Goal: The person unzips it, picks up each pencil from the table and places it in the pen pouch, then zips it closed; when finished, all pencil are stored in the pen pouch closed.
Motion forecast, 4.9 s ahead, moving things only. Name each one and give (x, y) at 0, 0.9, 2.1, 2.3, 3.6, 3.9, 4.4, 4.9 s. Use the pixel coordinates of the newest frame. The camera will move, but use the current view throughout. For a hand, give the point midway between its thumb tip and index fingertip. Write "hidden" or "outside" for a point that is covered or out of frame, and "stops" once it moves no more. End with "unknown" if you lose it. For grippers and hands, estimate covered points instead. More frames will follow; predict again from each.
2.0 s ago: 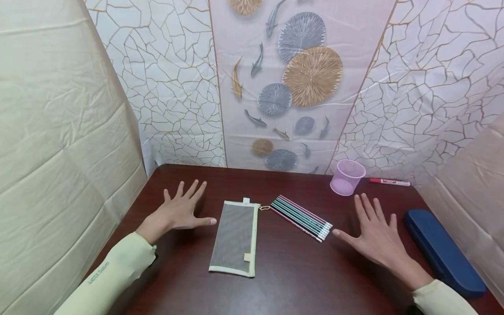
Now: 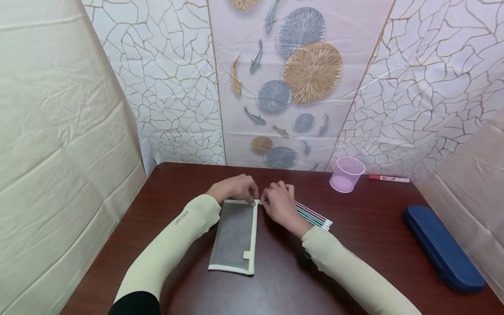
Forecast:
mesh zipper pen pouch: (235, 235) (238, 236) (243, 229) (244, 226) (239, 195) (242, 186) (249, 199) (256, 203)
left hand: (260, 202) (261, 194) (256, 184) (255, 180) (243, 152) (246, 150) (257, 156) (259, 155)
right hand: (269, 201) (269, 196) (271, 214) (272, 215) (281, 220) (285, 204) (272, 191) (274, 194)

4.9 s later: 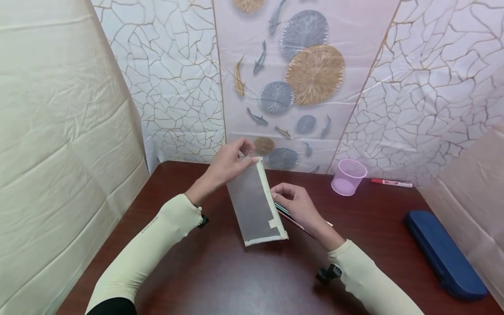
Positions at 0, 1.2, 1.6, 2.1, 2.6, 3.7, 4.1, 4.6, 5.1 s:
mesh zipper pen pouch: (256, 203) (263, 200) (260, 214) (254, 232) (252, 239) (246, 242) stops
left hand: (261, 156) (254, 197) (244, 207) (248, 215) (253, 220) stops
right hand: (275, 194) (286, 195) (290, 206) (276, 219) (273, 218) (311, 206) stops

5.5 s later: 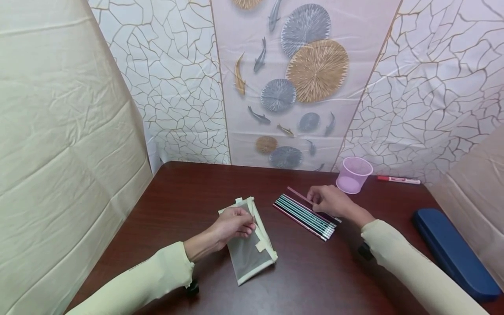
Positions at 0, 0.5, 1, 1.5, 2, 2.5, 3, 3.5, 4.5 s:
red striped pencil: (313, 204) (301, 201) (276, 204) (265, 221) (261, 225) (257, 232) (250, 239) stops
right hand: (315, 204) (304, 199) (280, 202) (270, 220) (266, 224) (267, 218) (299, 197) (313, 200) (313, 208)

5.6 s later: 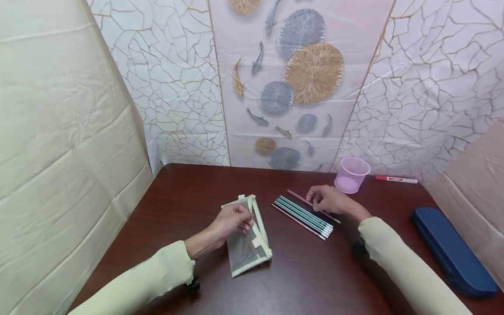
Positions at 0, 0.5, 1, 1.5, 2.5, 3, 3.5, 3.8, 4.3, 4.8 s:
red striped pencil: (313, 206) (299, 193) (276, 206) (267, 218) (257, 232) (248, 240) stops
right hand: (315, 205) (301, 191) (279, 202) (271, 216) (275, 208) (305, 192) (314, 200) (313, 207) stops

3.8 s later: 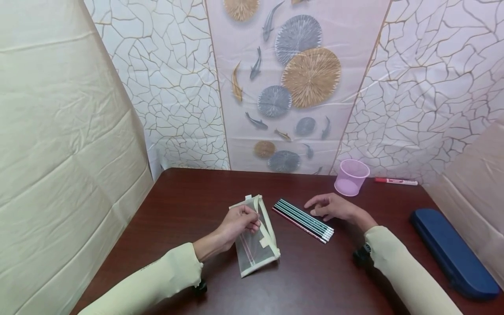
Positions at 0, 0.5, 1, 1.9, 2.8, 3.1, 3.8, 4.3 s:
green striped pencil: (307, 214) (307, 214) (311, 211) (291, 197) (266, 221) (264, 224) (255, 237) (254, 236)
right hand: (313, 209) (311, 212) (313, 210) (293, 194) (271, 215) (270, 217) (285, 204) (311, 197)

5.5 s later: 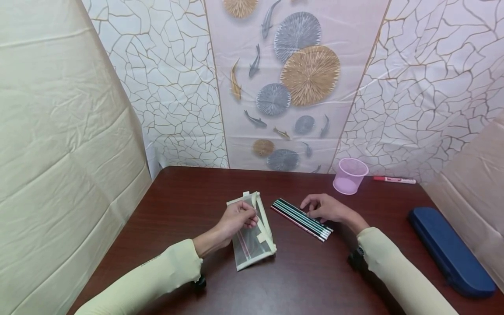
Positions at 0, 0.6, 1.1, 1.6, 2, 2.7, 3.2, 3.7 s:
green striped pencil: (305, 214) (308, 213) (300, 199) (274, 203) (265, 214) (260, 221) (257, 228) (250, 234)
right hand: (309, 212) (310, 210) (300, 196) (278, 197) (270, 210) (266, 214) (266, 214) (290, 199)

